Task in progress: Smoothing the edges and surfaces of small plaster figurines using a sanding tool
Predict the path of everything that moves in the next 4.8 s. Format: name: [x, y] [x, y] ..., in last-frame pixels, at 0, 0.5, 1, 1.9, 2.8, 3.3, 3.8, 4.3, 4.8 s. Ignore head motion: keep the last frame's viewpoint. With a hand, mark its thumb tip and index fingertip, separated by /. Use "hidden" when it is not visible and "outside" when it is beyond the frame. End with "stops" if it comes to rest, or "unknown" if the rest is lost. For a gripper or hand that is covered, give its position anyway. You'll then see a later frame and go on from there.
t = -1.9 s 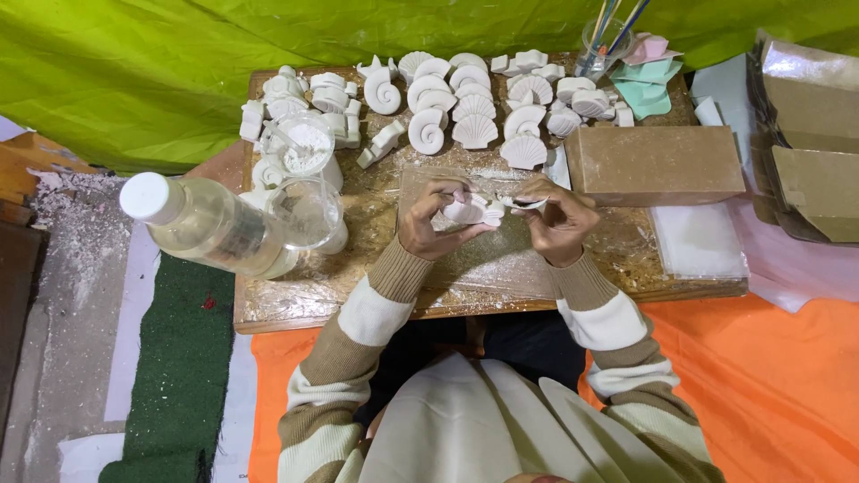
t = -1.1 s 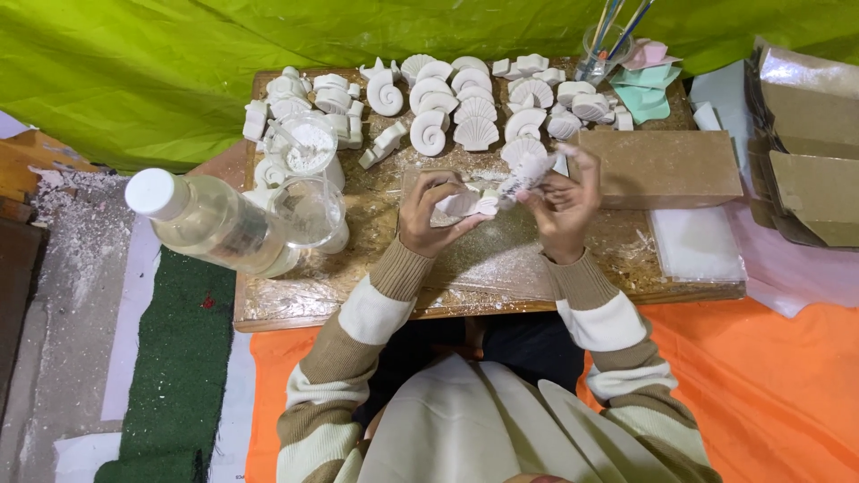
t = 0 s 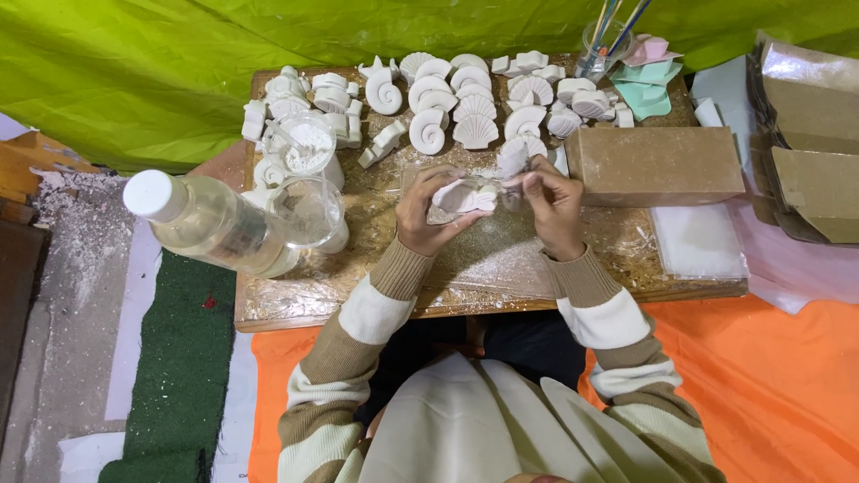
white plaster fish figurine: [464, 199] [476, 196] [476, 204] [476, 198] [475, 201] [465, 209] [471, 213] [467, 219] [461, 244]
flat sanding strip: [514, 162] [505, 168] [505, 176] [526, 160] [506, 214] [497, 219] [500, 223] [538, 189] [501, 228]
left hand: [481, 206]/[455, 175] [486, 204]/[466, 176] [480, 203]/[470, 197] [478, 198]/[471, 188] [484, 207]/[484, 183] [472, 205]/[480, 189] [475, 209]/[487, 194] [467, 211]/[477, 193] [440, 197]/[460, 218]
right hand: [516, 182]/[507, 184] [503, 200]/[504, 190] [500, 200]/[503, 201] [522, 173]/[520, 165] [511, 225]/[508, 216] [505, 221]/[501, 220] [502, 231]/[502, 220] [531, 191]/[541, 188] [497, 232]/[508, 221]

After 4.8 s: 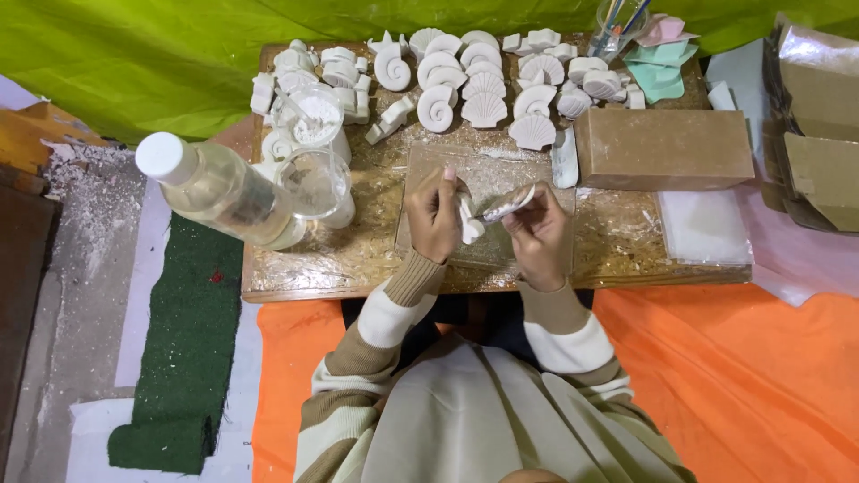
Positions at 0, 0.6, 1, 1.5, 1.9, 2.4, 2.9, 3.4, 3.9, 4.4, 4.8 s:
flat sanding strip: [509, 205] [502, 217] [503, 223] [504, 223] [505, 229] [505, 237] [507, 239] [505, 247] [507, 203] stops
left hand: [449, 172]/[468, 194] [468, 181]/[477, 193] [468, 182]/[477, 197] [464, 181]/[475, 196] [466, 186]/[479, 200] [462, 187]/[476, 199] [455, 188]/[472, 198] [452, 191]/[467, 200] [437, 200]/[464, 203] [446, 207]/[473, 212] [436, 175]/[458, 179]
right hand: [505, 210]/[517, 198] [499, 227]/[507, 218] [504, 220]/[510, 227] [504, 233]/[506, 221] [502, 234]/[507, 226] [501, 264]/[506, 231] [503, 257]/[509, 233] [500, 271]/[504, 242] [515, 209]/[516, 188] [483, 233]/[492, 236] [517, 195]/[504, 213]

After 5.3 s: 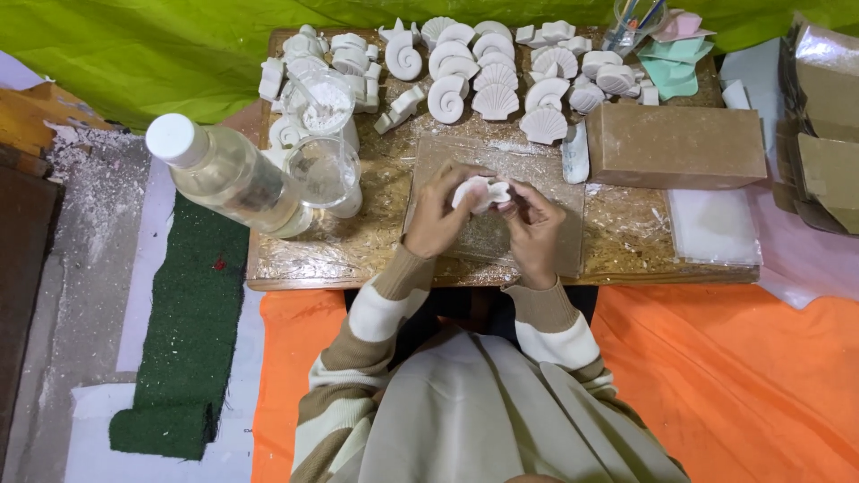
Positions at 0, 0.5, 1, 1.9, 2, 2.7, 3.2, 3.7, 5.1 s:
white plaster fish figurine: [479, 193] [467, 202] [470, 205] [468, 203] [466, 202] [454, 206] [469, 219] [466, 216] [472, 223]
flat sanding strip: [517, 198] [517, 198] [517, 198] [517, 198] [517, 198] [517, 194] [509, 209] [540, 205] [518, 213]
left hand: [476, 186]/[482, 173] [478, 214]/[473, 180] [478, 214]/[478, 186] [476, 214]/[475, 186] [475, 212]/[472, 185] [470, 213]/[459, 186] [477, 222]/[474, 201] [474, 218]/[472, 196] [480, 227]/[480, 208]
right hand: [496, 199]/[501, 182] [485, 202]/[489, 195] [491, 201]/[499, 203] [488, 198]/[496, 202] [500, 192]/[503, 198] [519, 197]/[514, 194] [515, 214]/[505, 208] [539, 210]/[536, 202] [520, 223]/[507, 225]

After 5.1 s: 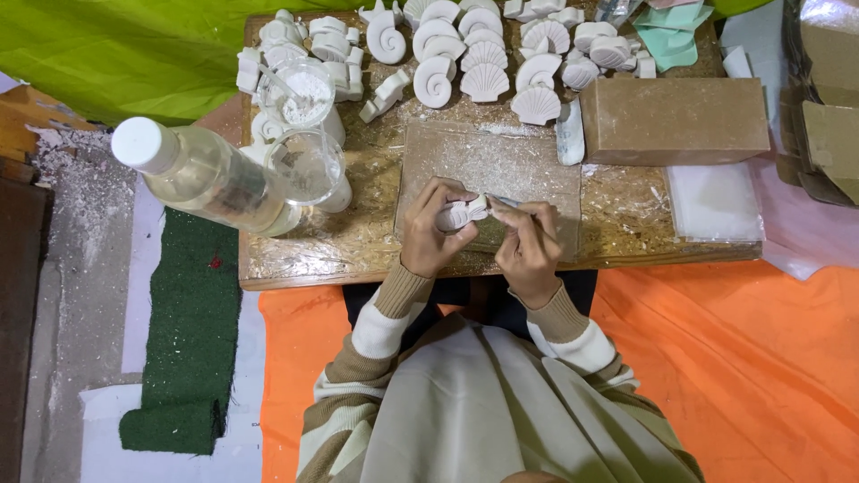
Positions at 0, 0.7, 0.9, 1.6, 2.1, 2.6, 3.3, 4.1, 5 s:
flat sanding strip: [506, 204] [507, 209] [506, 212] [516, 211] [500, 219] [495, 219] [496, 225] [502, 235] [522, 213]
left hand: [471, 217]/[470, 198] [472, 217]/[470, 203] [473, 217]/[470, 200] [473, 218]/[462, 196] [475, 222]/[468, 198] [469, 216]/[467, 196] [474, 225]/[470, 209] stops
right hand: [512, 211]/[498, 214] [511, 215]/[498, 222] [512, 219]/[497, 224] [517, 209]/[521, 206] [506, 219]/[502, 221] [499, 221]/[497, 222] [508, 224]/[502, 233] [514, 223]/[513, 236] [526, 201]/[518, 202]

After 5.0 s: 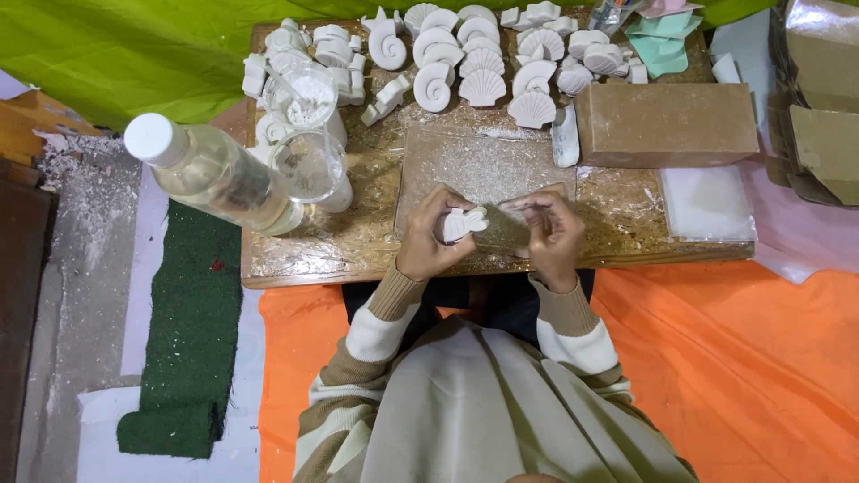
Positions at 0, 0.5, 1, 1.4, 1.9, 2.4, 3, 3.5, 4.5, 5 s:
white plaster fish figurine: [463, 224] [464, 222] [458, 210] [467, 205] [460, 205] [448, 198] [453, 203] [466, 209] [485, 206] [488, 215]
flat sanding strip: [521, 204] [525, 203] [525, 203] [525, 203] [525, 203] [525, 203] [518, 199] [516, 210] [508, 209] [524, 225]
left hand: [473, 231]/[471, 208] [477, 226]/[471, 205] [468, 215]/[464, 190] [479, 220]/[466, 182] [471, 211]/[457, 188] [454, 197]/[450, 191] [453, 199]/[461, 184] [482, 212]/[472, 194] [446, 210]/[475, 201] [452, 208]/[484, 208]
right hand: [524, 203]/[516, 203] [470, 229]/[479, 214] [515, 187]/[521, 168] [487, 199]/[494, 189] [481, 205]/[484, 180] [496, 200]/[494, 187] [524, 201]/[518, 200] [533, 203]/[539, 197] [525, 223]/[541, 229] [522, 246]/[533, 229]

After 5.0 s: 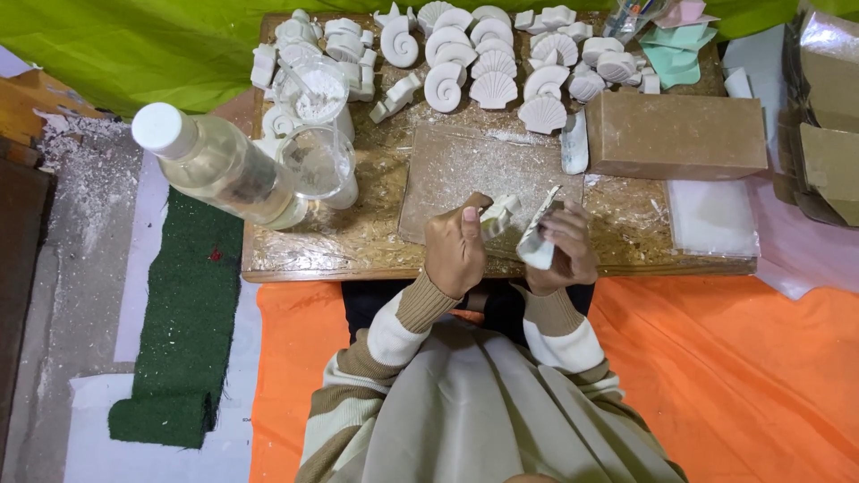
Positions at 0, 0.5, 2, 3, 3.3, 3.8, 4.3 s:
flat sanding strip: [538, 228] [530, 234] [533, 235] [515, 250] [524, 233] [510, 143] [510, 143]
left hand: [463, 207]/[493, 208] [464, 210]/[502, 210] [461, 202]/[510, 219] [472, 209]/[510, 214] [463, 207]/[507, 211] [459, 191]/[494, 195] [454, 184]/[488, 200]
right hand: [529, 248]/[540, 232] [527, 237]/[526, 241] [537, 242]/[525, 240] [522, 258]/[515, 256] [543, 239]/[527, 233] [524, 200]/[524, 184] [510, 215]/[510, 207]

